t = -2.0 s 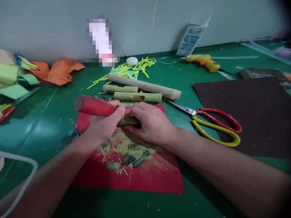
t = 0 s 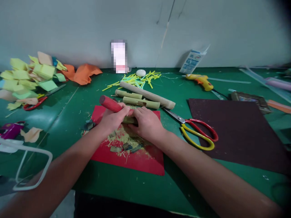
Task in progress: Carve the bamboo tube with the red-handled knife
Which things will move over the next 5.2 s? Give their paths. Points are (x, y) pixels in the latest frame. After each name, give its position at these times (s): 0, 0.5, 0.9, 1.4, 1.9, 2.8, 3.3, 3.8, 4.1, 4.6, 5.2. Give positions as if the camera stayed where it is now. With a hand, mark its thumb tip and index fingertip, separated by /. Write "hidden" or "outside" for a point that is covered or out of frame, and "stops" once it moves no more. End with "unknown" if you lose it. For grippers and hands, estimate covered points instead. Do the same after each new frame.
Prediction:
red-handled carving knife: (115, 107) (111, 111) (108, 117) (111, 119) (115, 123) (109, 117) (109, 119) (110, 120) (110, 119) (111, 118) (111, 113)
left hand: (128, 107)/(124, 114) (127, 106)/(127, 113) (123, 110)/(125, 117) (124, 112)/(127, 117) (128, 114)/(128, 119) (125, 111)/(124, 119) (123, 111)/(124, 121) (127, 114)/(126, 120) (125, 113)/(125, 120) (126, 113)/(126, 120) (125, 108)/(125, 119)

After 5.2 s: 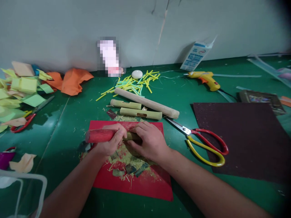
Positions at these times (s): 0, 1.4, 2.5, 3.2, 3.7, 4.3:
red-handled carving knife: (107, 135) (108, 135) (112, 145) (116, 152) (172, 136) (160, 126)
dark green bamboo tube: (132, 136) (132, 137) (135, 136) (133, 141) (138, 132) (137, 134)
left hand: (122, 128)/(124, 138) (125, 128)/(126, 134) (130, 134)/(128, 137) (135, 138)/(130, 120) (134, 135)/(133, 127) (133, 138)/(137, 130)
right hand: (129, 140)/(130, 135) (128, 141)/(131, 135) (128, 138)/(131, 135) (130, 145)/(125, 131) (151, 127)/(151, 124) (141, 122)/(142, 126)

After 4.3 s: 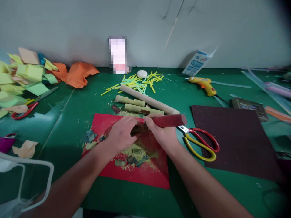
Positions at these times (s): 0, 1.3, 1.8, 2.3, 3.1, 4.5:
red-handled carving knife: (164, 122) (154, 115) (159, 114) (156, 116) (157, 112) (159, 113)
left hand: (136, 133)/(140, 125) (141, 129)/(137, 125) stops
right hand: (146, 117)/(146, 121) (141, 115)/(144, 120) (145, 115)/(144, 121) (140, 115)/(144, 122) (143, 114)/(147, 121) (144, 115)/(147, 122)

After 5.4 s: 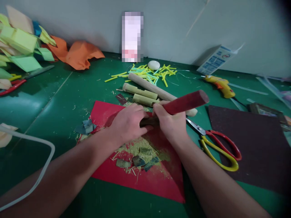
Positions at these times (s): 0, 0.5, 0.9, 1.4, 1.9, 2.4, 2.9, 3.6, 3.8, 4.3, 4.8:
red-handled carving knife: (178, 106) (184, 105) (187, 107) (185, 109) (183, 110) (182, 108) (182, 108) (187, 108) (184, 108) (184, 108) (187, 105)
right hand: (155, 107)/(159, 114) (159, 100)/(159, 116) (164, 98)/(167, 98) (165, 97)/(165, 107) (165, 99)/(163, 109) (161, 98)/(162, 107) (162, 98)/(162, 107) (169, 97)/(167, 110) (165, 98)/(162, 110) (165, 101)/(163, 110) (170, 96)/(169, 109)

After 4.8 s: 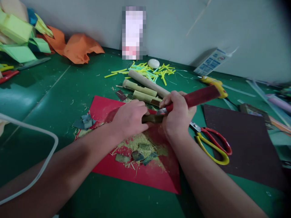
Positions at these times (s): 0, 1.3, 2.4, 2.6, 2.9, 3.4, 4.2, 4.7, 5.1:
red-handled carving knife: (187, 101) (185, 100) (185, 100) (186, 101) (185, 102) (187, 103) (184, 106) (189, 102) (195, 103)
right hand: (171, 93)/(170, 105) (166, 94)/(165, 105) (166, 96)/(166, 110) (167, 94)/(165, 108) (165, 95)/(164, 108) (167, 98)/(168, 110) (163, 97)/(162, 110) (170, 96)/(172, 111) (194, 89)/(174, 102)

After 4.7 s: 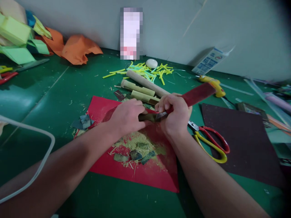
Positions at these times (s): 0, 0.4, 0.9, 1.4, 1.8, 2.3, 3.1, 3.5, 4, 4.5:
red-handled carving knife: (185, 101) (190, 102) (182, 108) (180, 107) (178, 108) (177, 108) (175, 108) (177, 108) (177, 109) (175, 107)
dark green bamboo tube: (146, 117) (148, 118) (145, 115) (145, 115) (144, 115) (144, 115) (144, 115) (144, 115) (143, 114) (142, 113)
left hand: (148, 121)/(143, 117) (145, 121)/(143, 116) (144, 117)/(142, 113) (144, 119)/(139, 115) (142, 117)/(141, 111) (140, 117)/(141, 113) (140, 117)/(141, 113) (141, 117)/(142, 113) stops
right hand: (167, 96)/(169, 111) (190, 89)/(170, 101) (159, 95)/(158, 99) (156, 101)/(155, 109) (156, 102)/(155, 111) (154, 102)/(154, 110) (152, 104)/(152, 111) (154, 103)/(154, 110) (154, 103)/(153, 110) (152, 102)/(152, 109)

